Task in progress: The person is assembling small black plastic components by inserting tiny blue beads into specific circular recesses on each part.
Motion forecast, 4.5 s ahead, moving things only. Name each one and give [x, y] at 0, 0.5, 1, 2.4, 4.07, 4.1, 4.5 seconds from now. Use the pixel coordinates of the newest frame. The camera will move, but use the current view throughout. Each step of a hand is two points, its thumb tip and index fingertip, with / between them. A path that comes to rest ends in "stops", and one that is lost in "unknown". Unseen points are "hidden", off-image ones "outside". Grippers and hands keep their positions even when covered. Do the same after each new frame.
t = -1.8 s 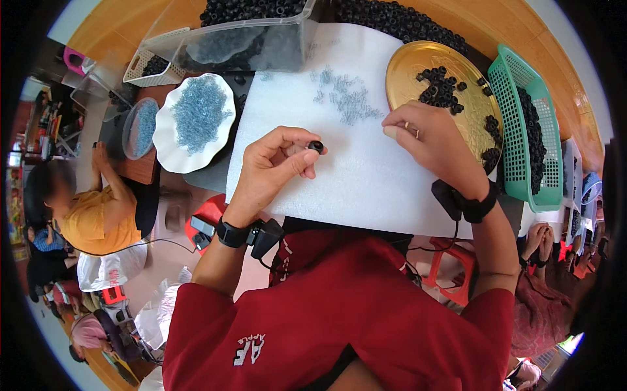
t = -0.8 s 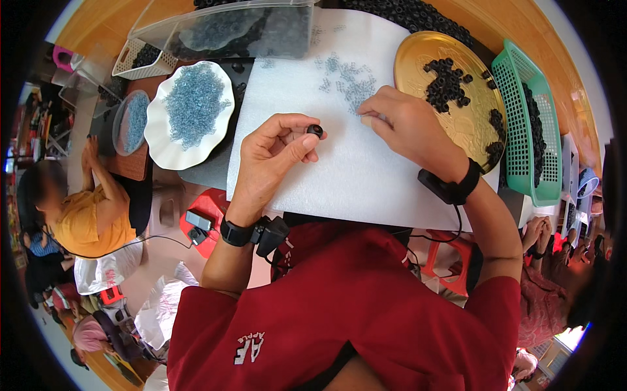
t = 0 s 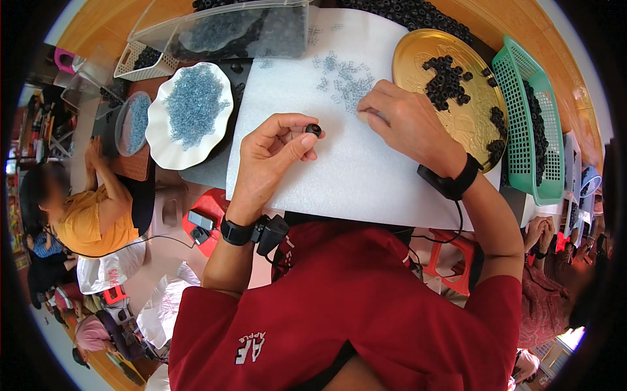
round black plastic housing: [312, 130] [312, 128] [310, 110] [407, 138] [411, 129] [411, 129] [404, 117]
left hand: [311, 138]/[313, 123] [312, 137]/[313, 121] [310, 120]/[314, 101] [404, 146]/[409, 138] [406, 138]/[415, 122] [406, 139]/[416, 122] [401, 125]/[407, 108]
right hand: [372, 115]/[367, 109] [359, 114]/[357, 109] [365, 118]/[350, 108] [438, 100]/[437, 97] [421, 97]/[411, 82] [421, 98]/[411, 83] [431, 102]/[419, 86]

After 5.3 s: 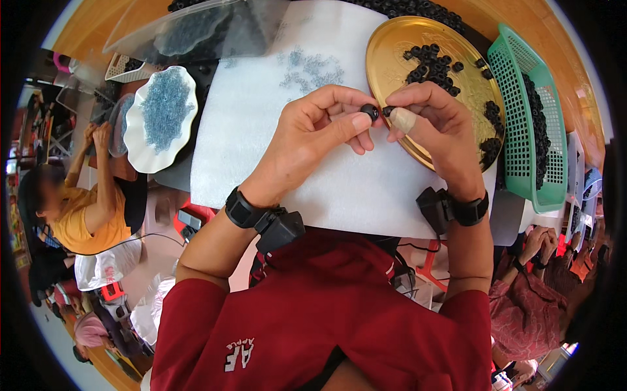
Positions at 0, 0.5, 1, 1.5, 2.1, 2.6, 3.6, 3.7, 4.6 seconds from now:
round black plastic housing: [369, 112] [369, 115] [368, 110] [368, 114] [373, 122] [376, 131] [380, 144] [377, 147] [371, 120]
small black plastic insert: [389, 111] [382, 115] [380, 109] [380, 114] [390, 123] [391, 133] [392, 147] [388, 150] [383, 119]
left hand: [363, 118]/[373, 104] [366, 121]/[373, 109] [368, 121]/[375, 100] [365, 128]/[370, 104] [370, 141]/[383, 114] [373, 147]/[388, 124] [377, 154]/[395, 134] [374, 153]/[394, 135] [365, 132]/[379, 107]
right hand: [398, 118]/[391, 100] [393, 123]/[385, 106] [390, 116]/[383, 102] [390, 120]/[381, 105] [406, 125]/[394, 119] [408, 138]/[395, 129] [401, 151]/[364, 137] [398, 152]/[363, 139] [396, 124]/[385, 120]

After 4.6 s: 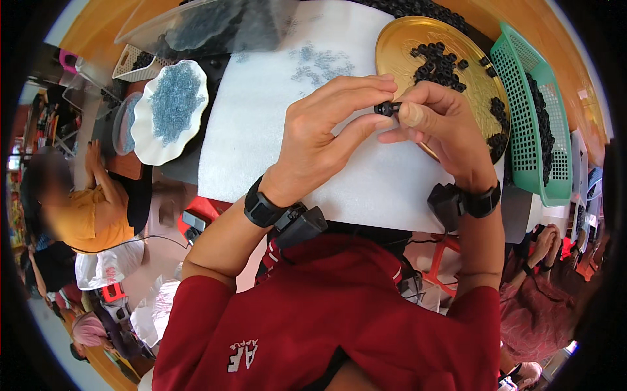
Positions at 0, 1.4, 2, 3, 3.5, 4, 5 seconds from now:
round black plastic housing: [384, 109] [386, 127] [384, 119] [394, 104] [396, 110] [394, 98] [375, 112]
small black plastic insert: [396, 108] [394, 128] hidden [405, 105] [408, 111] hidden hidden
left hand: [378, 121]/[392, 95] [378, 131]/[396, 113] [385, 131]/[399, 109] [383, 119]/[392, 87] [387, 121]/[400, 91] [399, 140]/[395, 72] [396, 145]/[395, 86]
right hand: [408, 112]/[397, 110] [398, 123]/[369, 120] [403, 109]/[373, 113] [419, 90]/[374, 101] [420, 96]/[376, 101] [403, 113]/[379, 94] [370, 127]/[372, 111]

